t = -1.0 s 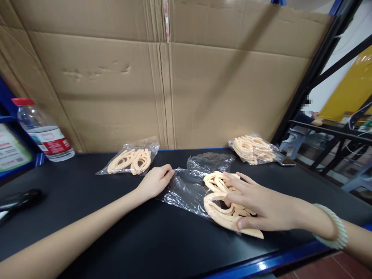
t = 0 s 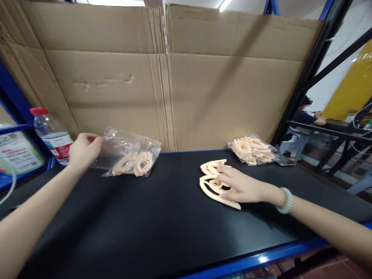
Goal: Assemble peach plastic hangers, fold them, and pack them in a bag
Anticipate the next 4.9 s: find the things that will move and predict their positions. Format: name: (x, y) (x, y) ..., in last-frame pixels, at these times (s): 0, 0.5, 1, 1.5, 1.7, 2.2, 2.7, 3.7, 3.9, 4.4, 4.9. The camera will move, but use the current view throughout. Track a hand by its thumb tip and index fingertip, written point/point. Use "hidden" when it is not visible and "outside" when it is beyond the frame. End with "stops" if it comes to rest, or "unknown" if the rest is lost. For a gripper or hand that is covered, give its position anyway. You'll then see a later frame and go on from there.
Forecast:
clear plastic bag: (150, 180) (102, 173) stops
clear plastic bag: (156, 158) (110, 156) stops
peach folding hanger: (216, 193) (190, 179) (189, 173) (187, 169) (185, 171) (195, 179) (197, 181) (188, 173) (188, 173) (196, 179) (190, 194)
peach folding hanger: (216, 181) (192, 169) (189, 163) stops
peach folding hanger: (214, 170) (187, 160) (187, 157) stops
peach folding hanger: (212, 166) (183, 156) stops
small curved peach hanger tip: hidden hidden hidden hidden hidden hidden hidden hidden hidden (218, 164) (220, 185)
right hand: (220, 197)/(218, 189) (204, 173)/(200, 167) (204, 189)/(196, 184) (202, 189)/(194, 176) (204, 179)/(201, 168) (204, 179)/(203, 169) (205, 183)/(200, 182) (204, 182)/(203, 184) (206, 176)/(210, 179) (208, 173)/(212, 174) (208, 182)/(209, 184)

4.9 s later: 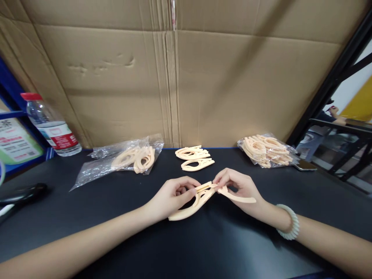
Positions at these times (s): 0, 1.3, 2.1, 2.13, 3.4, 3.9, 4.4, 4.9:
peach folding hanger: (196, 201) (193, 224) (180, 200) (180, 200) (194, 202) (190, 186) (192, 188) (184, 184)
small curved peach hanger tip: (237, 197) (236, 249) (228, 178) (228, 177) (227, 174) stops
slotted peach hanger arm: hidden hidden hidden hidden (216, 190) (231, 186) (235, 187) (238, 187)
left hand: (199, 191)/(202, 191) (203, 204)/(195, 214) (196, 179)/(197, 188) (194, 179)/(197, 185) (200, 186)/(200, 190) (201, 187)/(195, 192) (199, 181)/(196, 194) (190, 172)/(188, 191)
right hand: (217, 187)/(219, 190) (215, 215)/(223, 224) (230, 177)/(227, 176) (231, 176)/(227, 173) (212, 206)/(212, 210) (219, 193)/(219, 199) (220, 194)/(219, 202) (220, 198)/(221, 209)

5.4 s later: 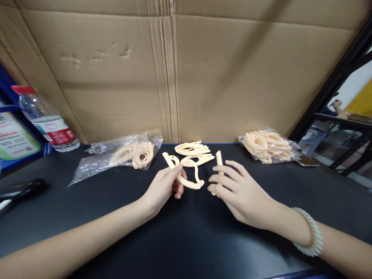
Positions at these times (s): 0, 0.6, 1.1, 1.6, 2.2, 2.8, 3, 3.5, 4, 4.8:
peach folding hanger: (182, 177) (182, 177) (181, 177) (181, 177) (182, 178) (184, 181) (184, 181) (185, 188) (195, 197) (189, 177)
slotted peach hanger arm: (219, 170) (213, 179) (219, 179) (221, 174) (216, 171) (220, 174) stops
peach hanger hook: (195, 168) (196, 169) (195, 169) (195, 170) (196, 170) (198, 172) (198, 172) (198, 179) (210, 186) (197, 220)
left hand: (186, 163)/(185, 179) (187, 164)/(186, 179) (186, 163)/(186, 179) (187, 165)/(186, 180) (185, 165)/(186, 181) (189, 167)/(188, 184) (189, 167)/(188, 184) (193, 172)/(187, 191) (201, 187)/(196, 189) (191, 180)/(197, 171)
right hand: (225, 192)/(211, 193) (224, 194)/(209, 197) (238, 193)/(215, 189) (230, 195)/(218, 181) (220, 194)/(215, 189) (229, 182)/(227, 182) (235, 179)/(234, 178) (226, 183)/(214, 175) (217, 206)/(207, 206) (220, 181)/(211, 172)

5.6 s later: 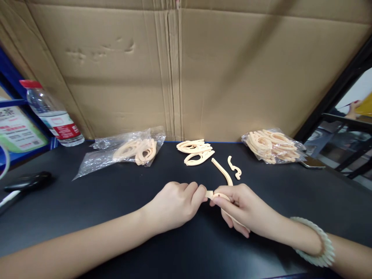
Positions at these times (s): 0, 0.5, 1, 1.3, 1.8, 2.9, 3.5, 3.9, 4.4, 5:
peach folding hanger: (201, 196) (190, 204) (174, 195) (174, 194) (190, 201) (193, 197) (189, 195) (181, 197) (191, 193) (198, 189)
small curved peach hanger tip: (232, 215) (219, 206) (230, 164) (229, 164) (236, 161) stops
peach hanger hook: hidden hidden (181, 203) (187, 194) (203, 191) (221, 186) (222, 188) (230, 184) (206, 175) (203, 176)
left hand: (199, 194)/(199, 198) (197, 190)/(194, 199) (192, 170)/(192, 180) (188, 162)/(184, 171) (195, 170)/(188, 175) (207, 207)/(204, 206) (209, 212)/(203, 212) (207, 209)/(201, 218) (203, 204)/(209, 204) (198, 202)/(209, 205)
right hand: (211, 197)/(218, 214) (221, 207)/(216, 212) (244, 168)/(230, 172) (236, 174)/(222, 176) (210, 228)/(198, 208) (215, 206)/(218, 207) (213, 212)/(217, 212) (223, 187)/(224, 191) (220, 187)/(210, 182) (219, 187)/(210, 180)

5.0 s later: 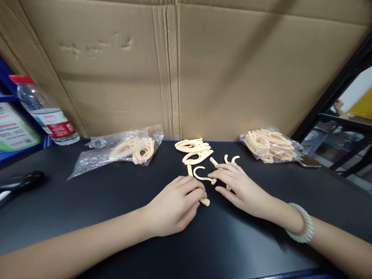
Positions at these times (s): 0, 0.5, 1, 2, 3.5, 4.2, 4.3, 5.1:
peach folding hanger: (196, 188) (191, 184) (179, 172) (179, 170) (183, 173) (179, 167) stops
peach folding hanger: (196, 157) (196, 157) (196, 157) (196, 157) (196, 157) (202, 147) (206, 147) (201, 191)
peach hanger hook: (202, 175) (203, 178) (221, 161) (205, 170) stops
left hand: (197, 202)/(207, 205) (199, 200)/(198, 202) (190, 191)/(197, 194) (191, 190)/(196, 192) (186, 171)/(188, 166) (200, 153)/(195, 150) (201, 153)/(196, 150) (196, 184)/(200, 171)
right hand: (218, 187)/(208, 180) (219, 183)/(216, 186) (229, 176)/(221, 177) (216, 199)/(203, 186) (221, 208)/(210, 204) (223, 206)/(214, 203) (224, 196)/(216, 195) (220, 181)/(226, 191)

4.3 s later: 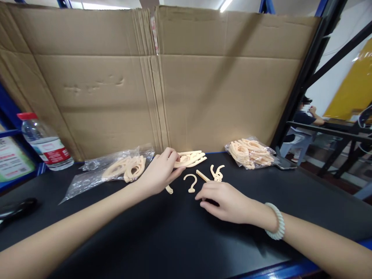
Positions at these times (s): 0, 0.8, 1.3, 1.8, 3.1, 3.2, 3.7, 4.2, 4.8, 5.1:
peach folding hanger: (188, 160) (184, 201) (184, 202) (173, 198) (175, 227) (174, 228) (174, 235) (170, 234) (171, 225) (171, 222)
small curved peach hanger tip: hidden hidden hidden hidden (216, 210) (217, 208) (214, 253) (224, 244) (222, 168) (219, 171)
left hand: (183, 167)/(179, 164) (179, 195)/(182, 182) (180, 196)/(183, 195) (166, 179)/(165, 181) (190, 206)/(195, 208) (190, 206)/(195, 211) (190, 214)/(181, 226) (187, 206)/(184, 220) (187, 199)/(185, 216) (186, 197)/(185, 214)
right hand: (203, 203)/(198, 203) (197, 190)/(204, 198) (196, 197)/(200, 202) (198, 218)/(201, 215) (198, 204)/(193, 204) (199, 204)/(192, 204) (203, 224)/(194, 227) (209, 222)/(191, 223) (225, 173)/(222, 163) (221, 173)/(213, 167)

